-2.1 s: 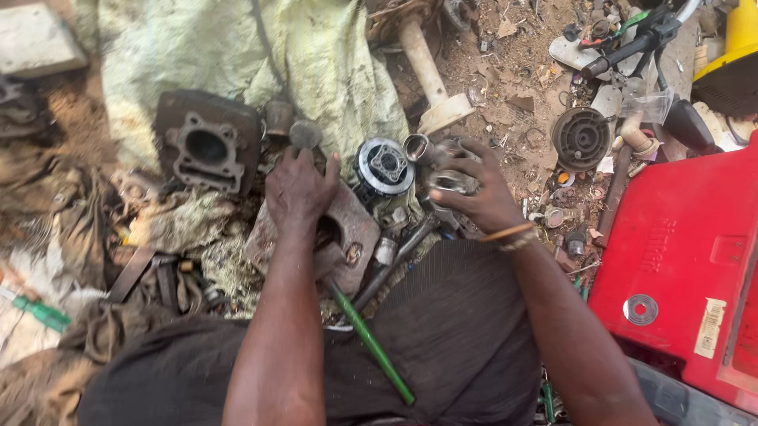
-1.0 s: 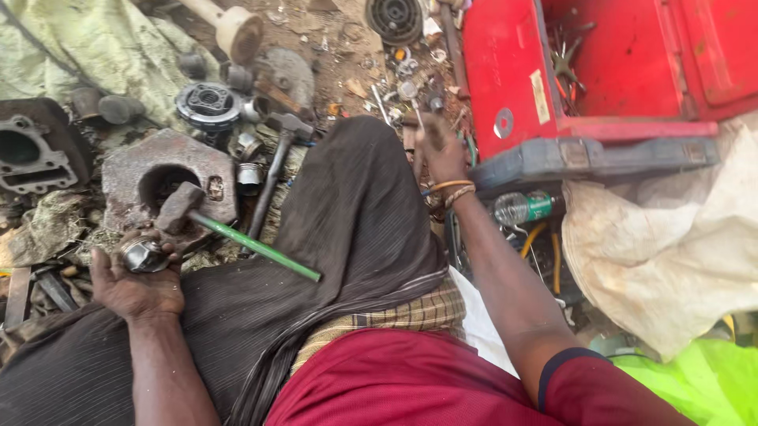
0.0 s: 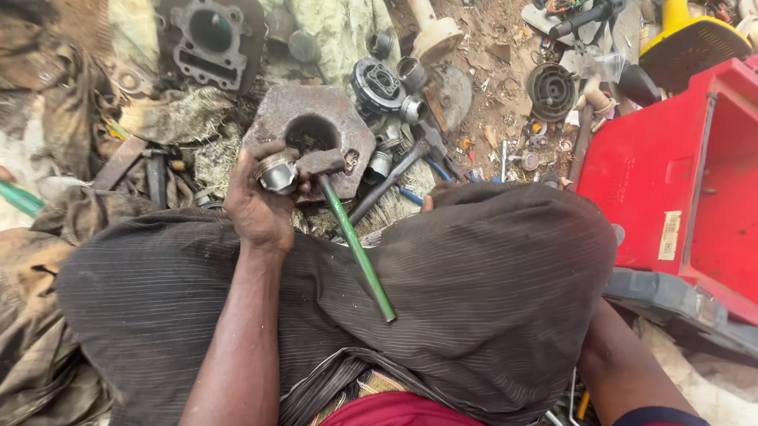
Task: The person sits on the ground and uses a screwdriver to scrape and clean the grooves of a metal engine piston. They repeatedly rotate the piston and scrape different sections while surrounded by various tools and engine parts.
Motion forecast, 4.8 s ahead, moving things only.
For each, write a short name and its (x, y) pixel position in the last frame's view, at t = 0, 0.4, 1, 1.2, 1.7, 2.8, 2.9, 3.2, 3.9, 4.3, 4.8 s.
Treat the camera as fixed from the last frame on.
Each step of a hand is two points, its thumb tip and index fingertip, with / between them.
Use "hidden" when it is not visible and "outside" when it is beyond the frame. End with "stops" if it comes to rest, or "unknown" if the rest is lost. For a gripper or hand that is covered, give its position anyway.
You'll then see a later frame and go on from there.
metal engine piston: (276, 174) (276, 157) (201, 171) (239, 193) (279, 199) (279, 196) (294, 192) (291, 200) (252, 183) (251, 183) (294, 177)
blue-handled screwdriver: hidden hidden hidden hidden hidden (503, 192) (504, 188) (586, 149) (383, 262) (426, 189) (392, 213)
green-handled hammer: (351, 234) (351, 234) (351, 234) (351, 234) (351, 234) (351, 234) (351, 234) (351, 234) (345, 231) (436, 140) (444, 112)
left hand: (240, 158)/(276, 152) (242, 144)/(274, 136) (153, 162)/(186, 150) (191, 180)/(224, 172) (236, 185)/(272, 176) (237, 178)/(280, 182) (259, 180)/(292, 174) (262, 194)/(282, 180) (219, 180)/(242, 168) (220, 170)/(244, 161) (275, 182)/(288, 164)
right hand: (515, 226)/(517, 220) (520, 229)/(521, 225) (505, 259)/(505, 254) (495, 256)/(495, 250) (485, 231)/(484, 224) (499, 214)/(502, 203) (497, 206)/(511, 198) (601, 185)/(602, 176) (330, 233)/(337, 220) (424, 133)/(425, 147) (394, 180)/(375, 174)

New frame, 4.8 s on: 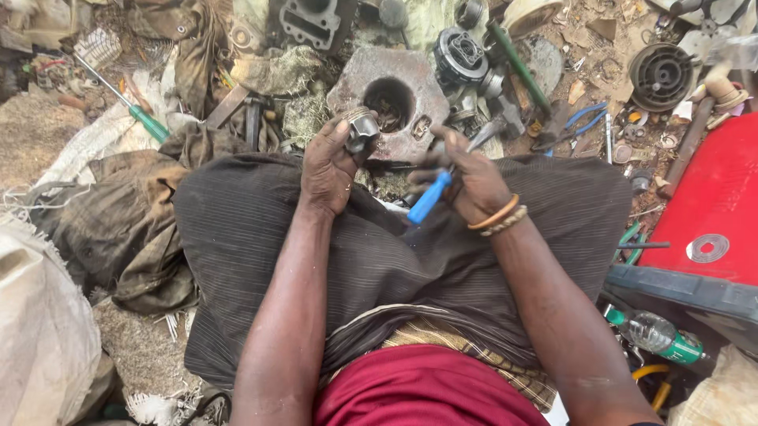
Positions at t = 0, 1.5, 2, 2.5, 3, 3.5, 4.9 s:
metal engine piston: (360, 128) (393, 165) (397, 172) (410, 170) (413, 170) stops
blue-handled screwdriver: (447, 178) (441, 171) (431, 181) (450, 177) (448, 179) stops
left hand: (342, 129)/(356, 115) (375, 161)/(385, 149) (403, 185)/(401, 144) (407, 193)/(404, 146) (407, 200)/(410, 144) (405, 197)/(408, 152) (407, 195)/(407, 153)
right hand: (455, 144)/(438, 138) (421, 178)/(422, 169) (408, 189)/(416, 163) (409, 196)/(430, 161) (417, 189)/(429, 162) (405, 203)/(428, 168) (425, 184)/(423, 173)

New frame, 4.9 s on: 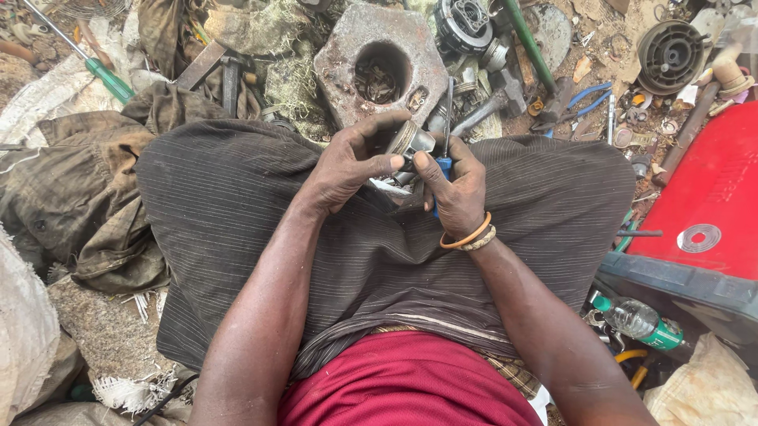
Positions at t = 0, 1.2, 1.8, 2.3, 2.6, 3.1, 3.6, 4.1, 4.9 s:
metal engine piston: (411, 143) (410, 139) (394, 168) (387, 175) (387, 168) (432, 172) (411, 155) (364, 151) (368, 160)
blue-handled screwdriver: (445, 156) (439, 150) (414, 165) (416, 165) (419, 159) (465, 182) (461, 162) (429, 194) (425, 195)
left hand: (401, 165)/(404, 117) (382, 136)/(397, 119) (375, 96)/(382, 86) outside outside (439, 195)/(417, 146) (411, 172)/(396, 131) (382, 166)/(360, 117) (405, 193)/(366, 117)
right hand: (422, 154)/(420, 141) (421, 152)/(417, 131) (418, 163)/(386, 155) (399, 192)/(387, 160) (399, 195)/(394, 146) (417, 205)/(443, 159) (456, 175)/(440, 146) (422, 189)/(416, 170) (410, 198)/(409, 185)

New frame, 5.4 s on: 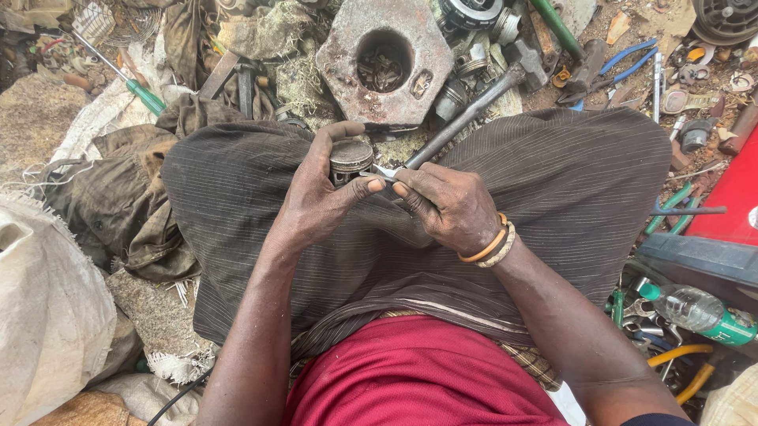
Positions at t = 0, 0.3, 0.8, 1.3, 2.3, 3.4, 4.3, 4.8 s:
metal engine piston: (352, 161) (351, 163) (347, 167) (343, 174) (344, 165) (323, 178) (358, 190) (348, 177)
blue-handled screwdriver: (415, 187) (414, 187) (412, 188) (409, 191) (413, 183) (392, 197) (411, 196) (409, 191)
left hand: (386, 187)/(360, 130) (384, 186)/(359, 130) (382, 185)/(361, 145) (381, 184)/(353, 161) (368, 177)/(339, 129) (351, 200)/(333, 141) (389, 205)/(366, 162) (364, 191)/(344, 143)
right hand: (395, 192)/(395, 178) (394, 193)/(396, 179) (394, 196)/(392, 180) (396, 194)/(395, 181) (399, 190)/(398, 174) (382, 202)/(381, 183) (390, 210)/(384, 194) (394, 188)/(392, 173)

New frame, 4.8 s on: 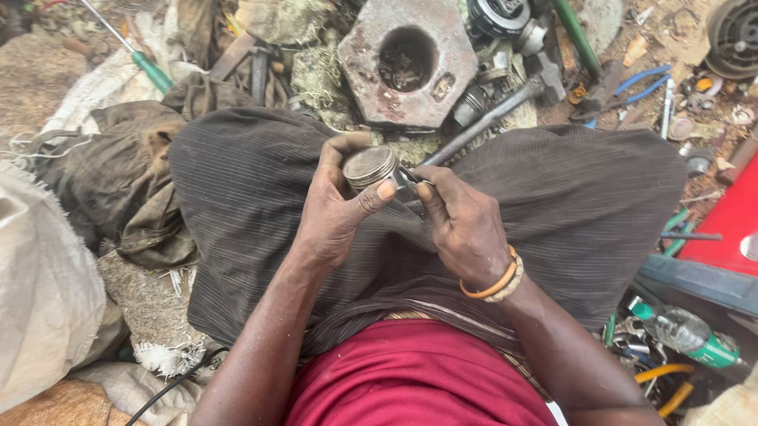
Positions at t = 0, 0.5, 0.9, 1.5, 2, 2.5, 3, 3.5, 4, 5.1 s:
metal engine piston: (373, 172) (386, 174) (389, 179) (395, 170) (378, 173) (373, 169) (380, 167) (376, 166) (368, 174) (391, 131)
blue-handled screwdriver: (436, 192) (459, 201) (475, 207) (473, 199) (472, 191) (469, 192) (472, 194) (467, 200) (464, 200) (466, 165)
left hand: (391, 188)/(369, 136) (409, 209)/(391, 138) (412, 222)/(395, 147) (415, 208)/(395, 145) (411, 197)/(386, 143) (410, 196)/(379, 136) (412, 199)/(377, 127) (409, 193)/(375, 130) (404, 189)/(370, 156) (418, 139)/(405, 114)
right hand: (421, 187)/(419, 172) (409, 192)/(425, 161) (399, 202)/(434, 188) (409, 189)/(428, 191) (425, 197)/(412, 162) (420, 202)/(407, 167) (426, 200)/(410, 161) (426, 204)/(404, 168) (425, 201)/(401, 169) (429, 142)/(430, 129)

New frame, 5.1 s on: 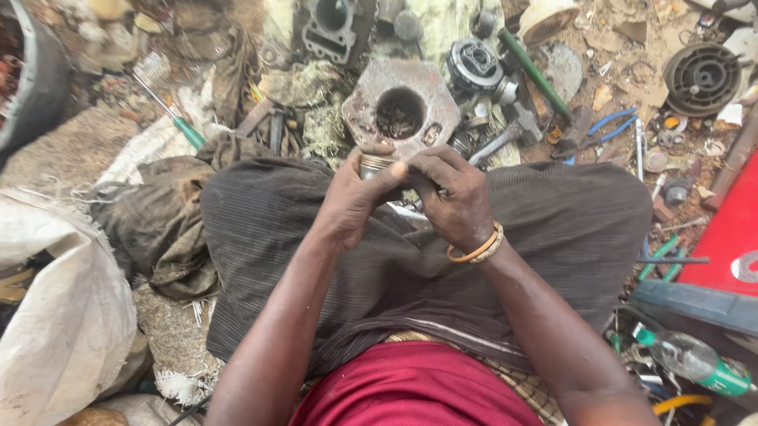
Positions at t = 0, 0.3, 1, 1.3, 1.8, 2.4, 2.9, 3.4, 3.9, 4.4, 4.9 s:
metal engine piston: (378, 168) (401, 162) (401, 173) (345, 179) (223, 192) (444, 151) (440, 150) (441, 153) (417, 185) (409, 165) hidden
blue-handled screwdriver: (441, 192) (447, 175) (444, 197) (432, 208) (433, 218) (481, 187) (472, 185) (464, 208) (454, 221) (432, 216) (438, 209)
left hand: (400, 173)/(391, 156) (389, 153)/(401, 148) (390, 160)/(407, 167) (252, 175)/(269, 166) (175, 191)/(195, 166) (424, 154)/(421, 131) (427, 164)/(419, 129) (407, 156)/(409, 132) (398, 104)/(406, 96) outside outside
right hand: (409, 175)/(408, 164) (430, 155)/(433, 151) (425, 152)/(431, 149) (406, 171)/(408, 157) (407, 169)/(404, 170) (439, 176)/(450, 147) (427, 178)/(456, 142) (460, 164)/(453, 135) (427, 187)/(414, 166) (419, 157)/(419, 161) (415, 162)/(424, 134)

